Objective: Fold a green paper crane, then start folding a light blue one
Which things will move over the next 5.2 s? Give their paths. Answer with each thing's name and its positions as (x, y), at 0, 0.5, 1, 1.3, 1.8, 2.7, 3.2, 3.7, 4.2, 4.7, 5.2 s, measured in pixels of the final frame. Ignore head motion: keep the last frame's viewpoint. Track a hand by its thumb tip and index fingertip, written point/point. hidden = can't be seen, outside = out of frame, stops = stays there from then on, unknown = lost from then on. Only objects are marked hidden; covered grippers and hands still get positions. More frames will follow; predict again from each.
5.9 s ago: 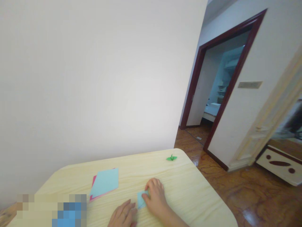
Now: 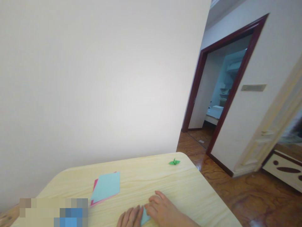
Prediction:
light blue folded origami paper: (145, 216) (143, 214) (142, 212) (142, 211) (143, 209) (144, 206) (145, 207) (143, 208) (143, 209) (144, 206) (145, 207)
right hand: (151, 216)/(146, 211) (155, 213)/(152, 209) (147, 212)/(144, 213) (148, 209)/(145, 212) (147, 206)/(148, 205) (147, 207)/(149, 207) (152, 199)/(150, 198) (146, 201)/(145, 199) (144, 203)/(144, 195) (142, 212)/(143, 200) (144, 208)/(146, 201)

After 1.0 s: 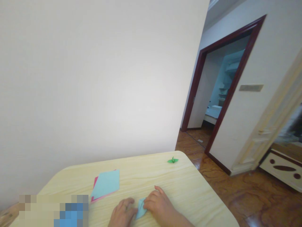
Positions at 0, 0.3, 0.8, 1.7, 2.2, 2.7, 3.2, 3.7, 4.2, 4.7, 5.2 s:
light blue folded origami paper: (141, 208) (141, 207) (142, 205) (143, 203) (144, 204) (142, 205) (142, 206) (143, 202) (144, 204) (146, 211) (148, 222)
left hand: (134, 211)/(138, 212) (138, 209)/(143, 204) (139, 212)/(144, 204) (140, 219)/(144, 210) unknown
right hand: (146, 208)/(143, 210) (147, 206)/(144, 208) (146, 203)/(147, 202) (146, 204)/(148, 204) (151, 196)/(148, 195) (145, 198)/(144, 196) (143, 200)/(143, 192) (141, 208)/(142, 197) (143, 205)/(145, 198) (145, 201)/(148, 198) (147, 209)/(151, 204)

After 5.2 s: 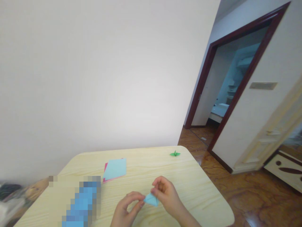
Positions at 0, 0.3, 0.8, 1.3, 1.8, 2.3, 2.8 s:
light blue folded origami paper: (151, 200) (150, 201) (148, 196) (146, 193) (147, 192) stops
right hand: (150, 190)/(154, 187) (150, 191)/(153, 188) (154, 194)/(155, 190) (151, 198)/(153, 199) (149, 198)/(155, 199) (148, 197)/(154, 196) (148, 198)/(156, 191)

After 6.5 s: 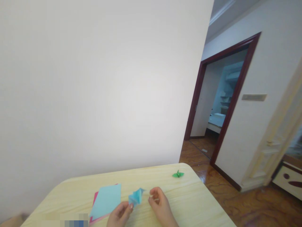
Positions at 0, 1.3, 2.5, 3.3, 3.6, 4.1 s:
light blue folded origami paper: hidden (139, 211) (139, 207) (145, 204) (146, 203) (142, 200)
right hand: (150, 197)/(151, 193) (144, 207)/(143, 214) (159, 205)/(148, 200) (147, 198)/(146, 202) (151, 194)/(147, 196) (141, 204)/(139, 205)

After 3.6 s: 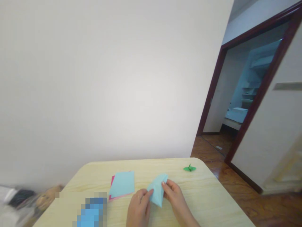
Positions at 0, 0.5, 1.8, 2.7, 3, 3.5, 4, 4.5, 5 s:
light blue folded origami paper: (158, 190) (153, 187) (152, 200) (155, 209) (157, 213) (158, 212) (164, 209) (163, 208) (160, 207)
left hand: (146, 200)/(153, 191) (150, 195)/(151, 187) (152, 197)/(153, 194) (156, 200)/(157, 202) (156, 199)/(158, 202) (156, 202)/(157, 205) (156, 205)/(161, 202) (155, 203)/(158, 203) (155, 201)/(155, 197)
right hand: (162, 182)/(158, 184) (152, 190)/(151, 191) (155, 196)/(154, 197) (156, 196)/(157, 197) (157, 195)/(156, 197) (158, 191)/(157, 198) (162, 185)/(161, 191) (162, 189)/(161, 193) (163, 201)/(161, 198)

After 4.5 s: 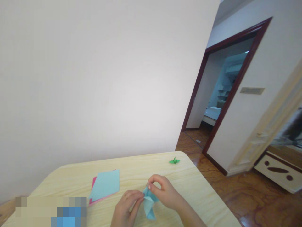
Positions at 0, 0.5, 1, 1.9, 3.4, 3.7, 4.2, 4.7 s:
light blue folded origami paper: (150, 203) (147, 202) (147, 203) (140, 195) (147, 202) (146, 207) (156, 205) (148, 194)
left hand: (142, 199)/(145, 198) (142, 197)/(142, 193) (142, 199)/(145, 197) (136, 191)/(136, 191) (142, 195)/(143, 198) (141, 196)/(143, 196) (148, 209)/(152, 200) (144, 202)/(145, 194)
right hand: (149, 185)/(148, 189) (150, 196)/(148, 194) (148, 196)/(147, 195) (160, 182)/(158, 185) (147, 195)/(144, 185) (148, 189)/(146, 191) (149, 188)/(148, 190) (148, 201)/(149, 196)

